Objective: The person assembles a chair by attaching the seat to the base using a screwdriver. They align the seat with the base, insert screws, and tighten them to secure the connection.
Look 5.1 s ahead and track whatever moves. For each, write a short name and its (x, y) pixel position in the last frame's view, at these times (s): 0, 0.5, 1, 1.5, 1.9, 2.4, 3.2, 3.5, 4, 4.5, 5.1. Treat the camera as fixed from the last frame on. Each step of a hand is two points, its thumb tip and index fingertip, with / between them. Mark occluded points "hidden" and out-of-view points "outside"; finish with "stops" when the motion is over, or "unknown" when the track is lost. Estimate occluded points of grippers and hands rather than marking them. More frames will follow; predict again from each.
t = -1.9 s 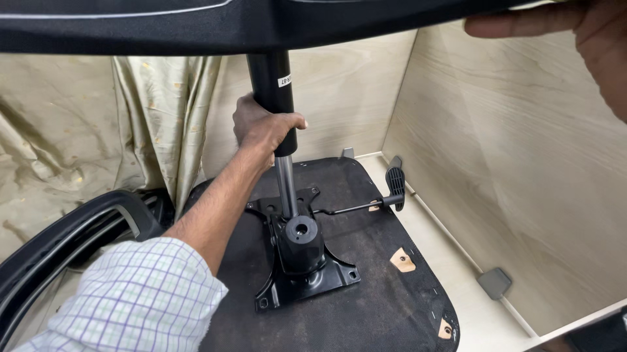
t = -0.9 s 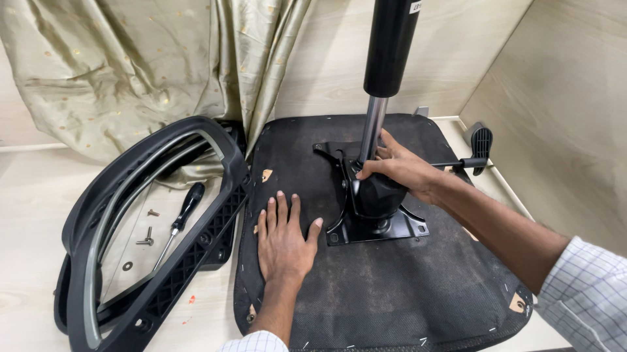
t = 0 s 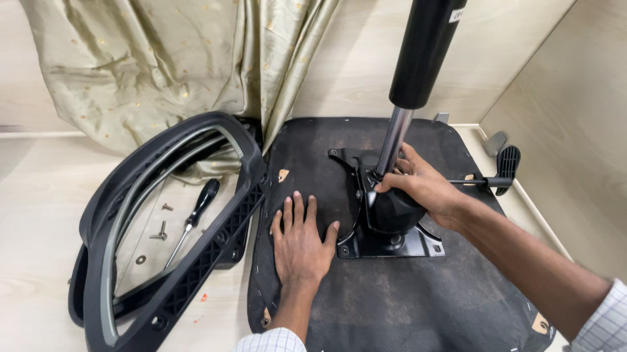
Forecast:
chair base with black gas cylinder and mounting plate: (398, 127) (385, 125) (386, 124) (388, 122) (384, 121) (381, 121) (377, 117) (372, 117) (325, 104) stops
black-handled screwdriver: (194, 217) (194, 217) (194, 217) (194, 217) (194, 217) (194, 217) (194, 217) (194, 217) (194, 217) (194, 217) (182, 209)
small metal screw: hidden hidden hidden hidden hidden (338, 235) (337, 238) (337, 239) (330, 238) (322, 242) (322, 242)
left hand: (335, 223)/(310, 200) (219, 183)/(220, 179) (200, 233)/(210, 216) (208, 220)/(206, 221) (227, 160)/(225, 157) (343, 240)/(342, 235) (339, 240)/(340, 235) (340, 241)/(341, 234) (341, 246)/(331, 221) (192, 207)/(175, 199) (181, 231)/(174, 231)
right hand: (382, 188)/(391, 144) (373, 181)/(393, 151) (376, 178)/(400, 150) (380, 178)/(405, 150) (378, 178)/(402, 149) (379, 180)/(401, 149) (376, 177)/(400, 149) (372, 177)/(403, 139) (340, 219)/(338, 205) (323, 231)/(321, 214) (321, 236)/(320, 219)

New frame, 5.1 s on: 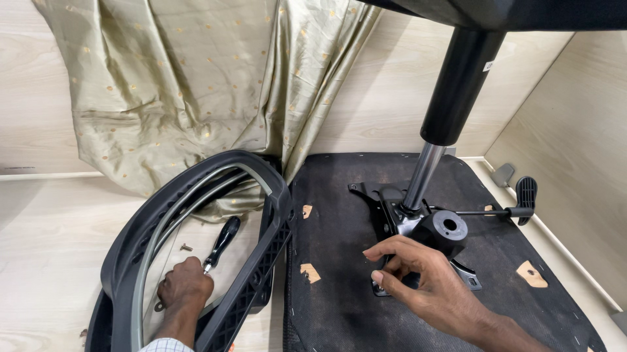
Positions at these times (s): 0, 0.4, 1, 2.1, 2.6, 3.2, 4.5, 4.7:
black-handled screwdriver: (215, 255) (203, 258) (317, 265) (408, 221) (409, 230) (416, 232) (452, 240) (438, 231)
left hand: (208, 278)/(200, 279) (210, 263)/(207, 275) (331, 275)/(334, 276) (395, 287)/(385, 275) (395, 287)/(385, 274) (398, 289)/(383, 273) (393, 283)/(389, 277) (392, 284)/(390, 274)
right hand: (376, 279)/(369, 261) (373, 272)/(370, 253) (395, 211)/(384, 177) (419, 221)/(437, 154) (420, 228)/(437, 164) (427, 217)/(434, 173) (431, 216)/(405, 185) (422, 228)/(407, 197)

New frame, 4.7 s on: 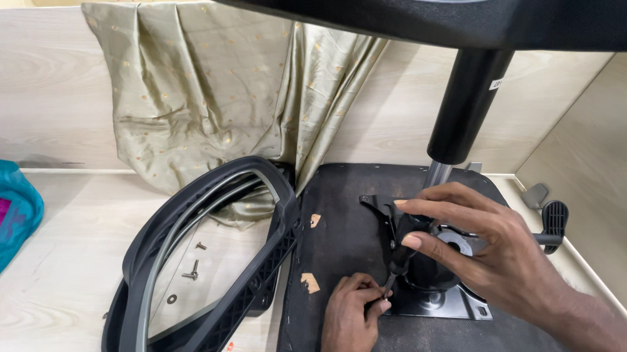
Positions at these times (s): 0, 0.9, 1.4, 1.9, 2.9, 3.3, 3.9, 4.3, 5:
right hand: (412, 251)/(401, 216) (412, 260)/(405, 218) (414, 251)/(404, 211) (408, 244)/(401, 219) (419, 246)/(407, 219) (415, 246)/(408, 219) (421, 246)/(411, 219) (414, 251)/(411, 225) (417, 241)/(402, 213)

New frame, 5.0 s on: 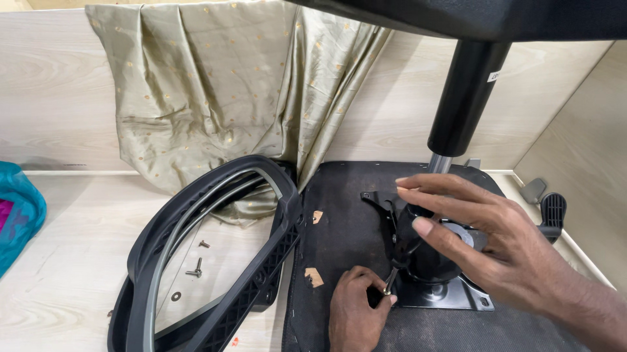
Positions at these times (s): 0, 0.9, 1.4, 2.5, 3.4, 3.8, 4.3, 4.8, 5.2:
black-handled screwdriver: (402, 254) (403, 254) (403, 253) (402, 253) (399, 255) (399, 253) (388, 249) (401, 251) (405, 253)
left hand: (394, 302)/(385, 295) (398, 295)/(387, 288) (397, 296)/(387, 289) (401, 308)/(380, 270) (393, 311)/(391, 270) (392, 312)/(396, 270) (408, 251)/(381, 226) (438, 286)/(398, 227) (439, 286)/(384, 210)
right hand: (418, 232)/(402, 206) (424, 232)/(409, 206) (428, 225)/(415, 206) (432, 221)/(416, 205) (428, 230)/(413, 205) (423, 227)/(414, 203) (419, 231)/(406, 207) (435, 233)/(421, 211) (446, 242)/(434, 216)

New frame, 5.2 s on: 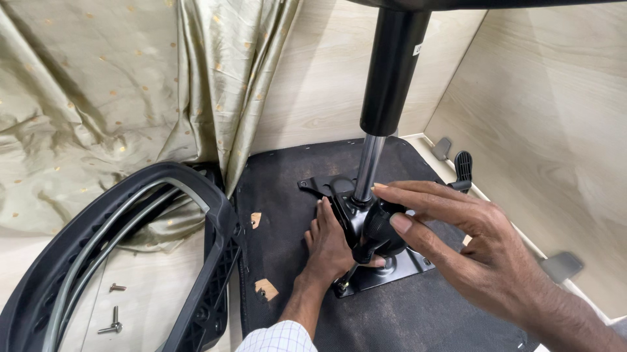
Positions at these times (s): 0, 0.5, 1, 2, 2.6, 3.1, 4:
black-handled screwdriver: (364, 250) (363, 249) (361, 249) (355, 247) (352, 247) (356, 255) (367, 251)
left hand: (390, 263)/(326, 197) (391, 270)/(344, 192) (389, 270)/(349, 192) (344, 295)/(348, 276) (353, 285)/(345, 278) (354, 300)/(338, 265) (359, 301)/(335, 267)
right hand: (404, 231)/(385, 204) (400, 233)/(382, 205) (398, 235)/(381, 209) (380, 235)/(363, 201) (369, 231)/(356, 197) (378, 230)/(364, 197) (381, 217)/(362, 192)

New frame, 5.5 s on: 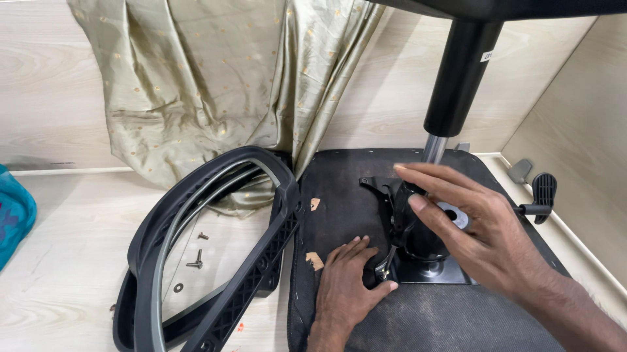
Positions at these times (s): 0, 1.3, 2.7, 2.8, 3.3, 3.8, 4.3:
black-handled screwdriver: (400, 235) (401, 233) (395, 240) (395, 242) (395, 244) (389, 244) (390, 237)
right hand: (414, 210)/(400, 180) (414, 208)/(407, 182) (389, 221)/(388, 199) (393, 219)/(386, 200) (398, 220)/(395, 198) (415, 198)/(397, 195) (404, 189)/(387, 185)

